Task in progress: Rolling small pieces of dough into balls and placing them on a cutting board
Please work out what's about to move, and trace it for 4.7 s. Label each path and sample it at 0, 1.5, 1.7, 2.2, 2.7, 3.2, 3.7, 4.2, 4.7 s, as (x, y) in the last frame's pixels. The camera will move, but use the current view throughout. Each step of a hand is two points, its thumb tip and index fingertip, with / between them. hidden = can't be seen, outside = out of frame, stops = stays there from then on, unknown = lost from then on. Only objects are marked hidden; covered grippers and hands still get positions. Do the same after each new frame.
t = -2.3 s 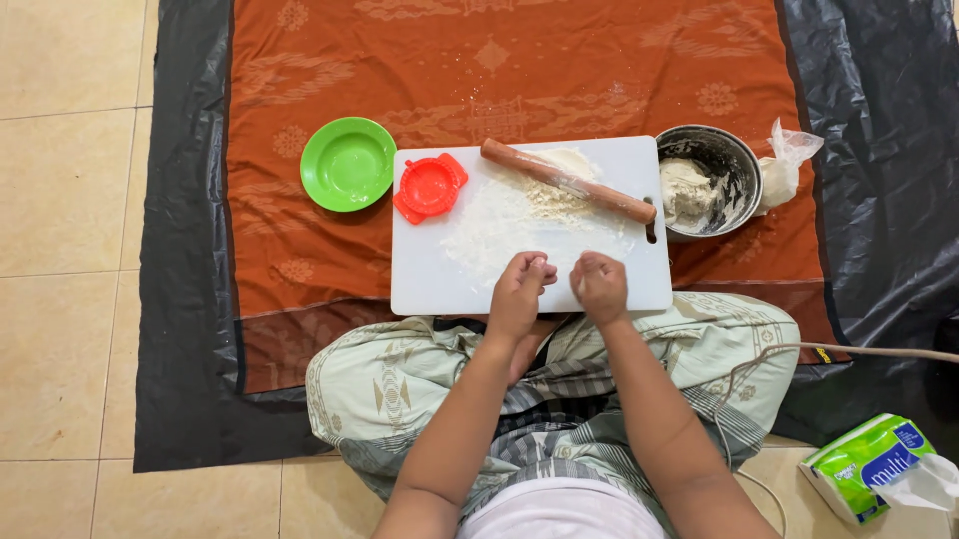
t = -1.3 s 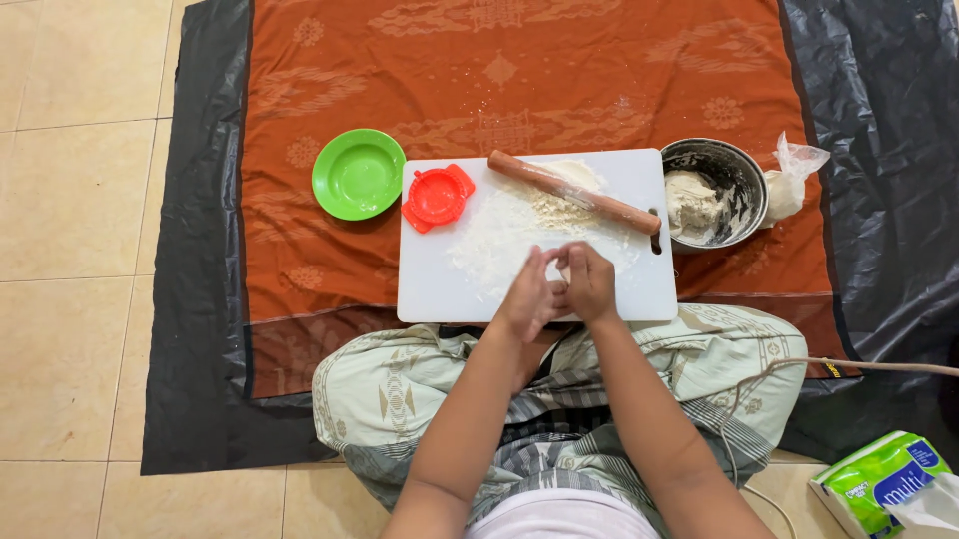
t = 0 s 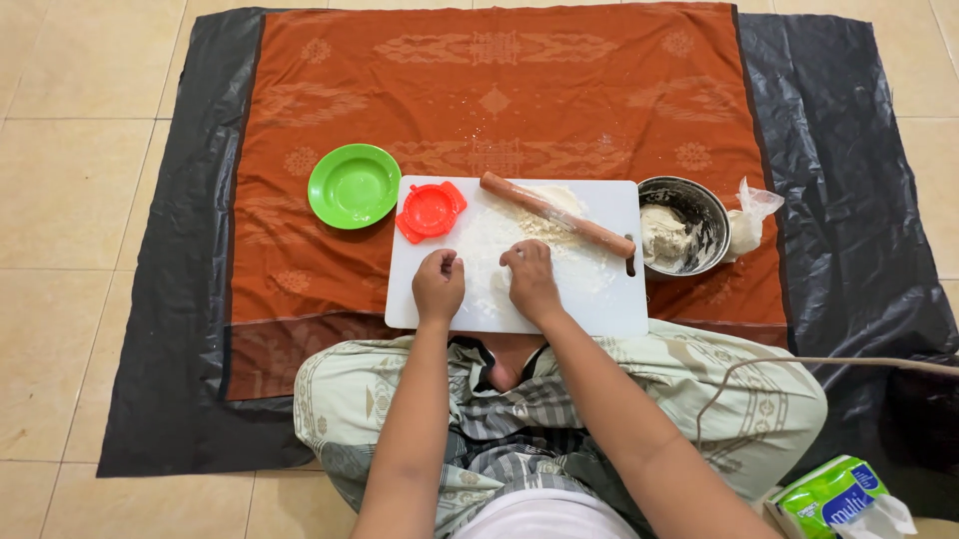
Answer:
small dough ball: (505, 275) hidden hidden hidden hidden (503, 275) (510, 273) (532, 269) (516, 271)
left hand: (458, 262)/(456, 260) (461, 258)/(462, 262) (469, 258)/(467, 264) (456, 254)/(454, 260) (455, 262)/(454, 264) (408, 250)/(397, 255) (405, 255)/(402, 254) (405, 257)/(401, 255) (512, 286)/(511, 256)
right hand: (518, 266)/(503, 264) (492, 275)/(500, 262) (497, 271)/(505, 258) (486, 273)/(490, 265) (496, 273)/(498, 264) (496, 275)/(500, 270) (502, 272)/(505, 267) (516, 256)/(519, 257) (545, 262)/(527, 256)

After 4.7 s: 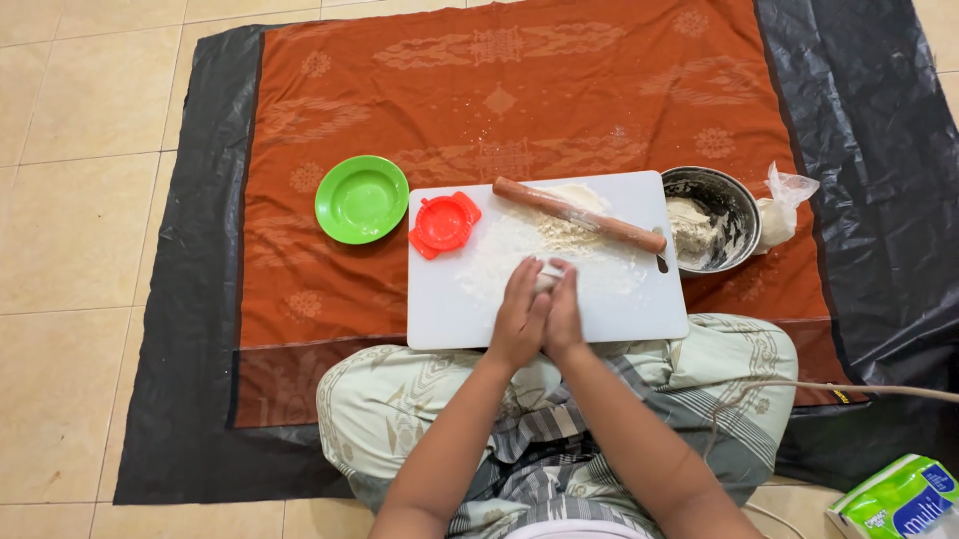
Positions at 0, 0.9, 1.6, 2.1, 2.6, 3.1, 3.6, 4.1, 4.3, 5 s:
small dough ball: (547, 279) hidden (487, 273) (536, 290) (584, 306) (505, 282) (535, 281) (566, 279) (510, 295) (573, 304)
left hand: (545, 295)/(540, 263) (531, 261)/(544, 252) (497, 250)/(501, 274) (518, 268)/(534, 268) (561, 280)/(556, 265) (520, 262)/(523, 288) (529, 279)/(541, 264) (568, 277)/(561, 260) (522, 276)/(528, 298) (554, 296)/(552, 282)
right hand: (578, 268)/(556, 262) (549, 283)/(556, 292) (531, 296)/(512, 274) (561, 287)/(541, 287) (555, 297)/(577, 302) (558, 295)/(535, 284) (575, 277)/(564, 266) (601, 281)/(578, 261) (570, 300)/(543, 285) (554, 291)/(560, 284)

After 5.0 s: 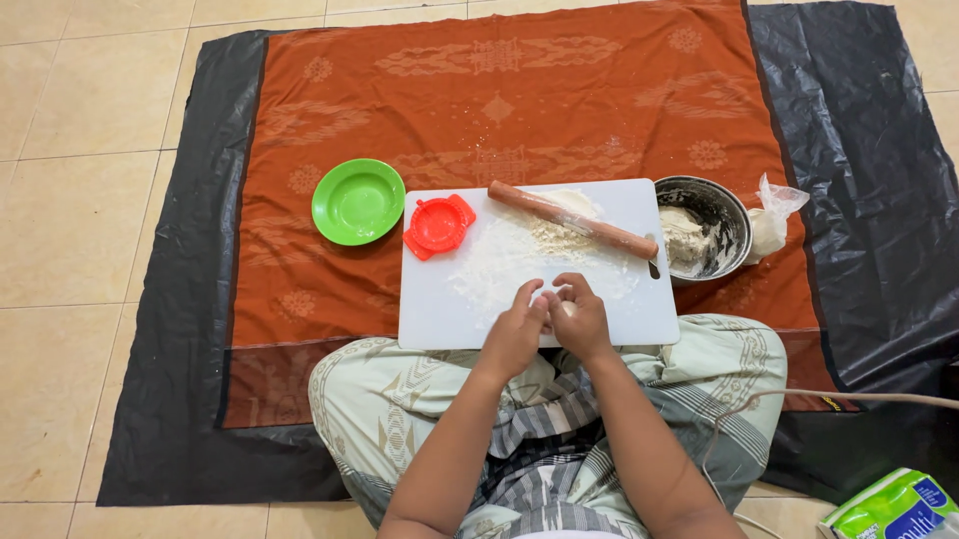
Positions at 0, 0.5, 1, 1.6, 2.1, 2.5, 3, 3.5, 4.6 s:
small dough ball: (565, 308) (545, 312) (524, 315) (560, 317) (483, 309) (496, 311) (512, 312) (528, 314) (488, 312)
left hand: (545, 298)/(544, 286) (515, 289)/(515, 281) (512, 283)/(523, 287) (536, 305)/(539, 288) (504, 289)/(502, 311) (508, 297)/(524, 285) (534, 304)/(530, 282) (513, 294)/(530, 298) (504, 288)/(507, 326)
right hand: (546, 296)/(553, 288) (547, 312)/(535, 281) (526, 318)/(515, 299) (598, 282)/(574, 281) (538, 324)/(519, 309) (546, 309)/(546, 334) (575, 308)/(553, 286) (536, 325)/(520, 293) (540, 327)/(525, 306)

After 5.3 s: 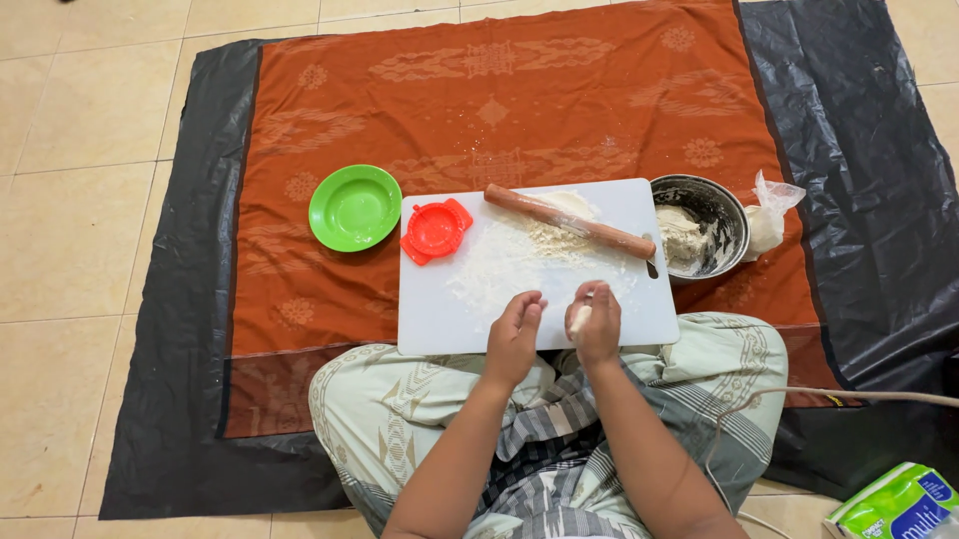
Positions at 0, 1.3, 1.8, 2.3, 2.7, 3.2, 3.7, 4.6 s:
small dough ball: (580, 317) (568, 319) (491, 320) (522, 320) (547, 320) (478, 316) (484, 311) (495, 301)
left hand: (537, 305)/(542, 295) (526, 309)/(537, 301) (486, 291)/(493, 320) (508, 294)/(534, 303) (539, 316)/(541, 298) (497, 296)/(487, 315) (507, 305)/(528, 283) (499, 299)/(503, 286)
right hand: (611, 284)/(579, 297) (575, 293)/(572, 296) (532, 333)/(512, 317) (543, 315)/(536, 306) (579, 295)/(561, 284) (529, 334)/(513, 314) (547, 299)/(549, 315) (540, 330)/(527, 290)

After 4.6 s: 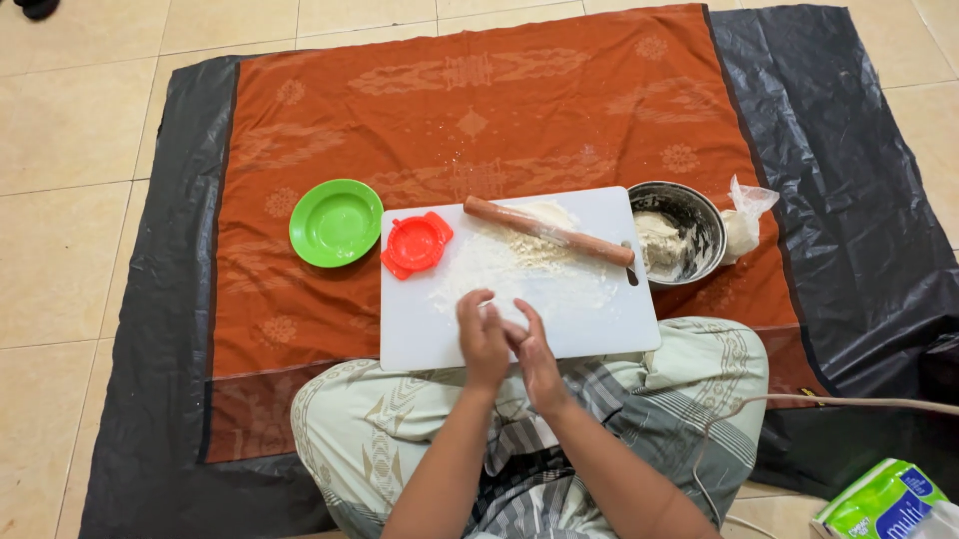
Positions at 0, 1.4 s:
small dough ball: (485, 310) (472, 328)
left hand: (489, 307)/(493, 294) (472, 312)/(473, 304)

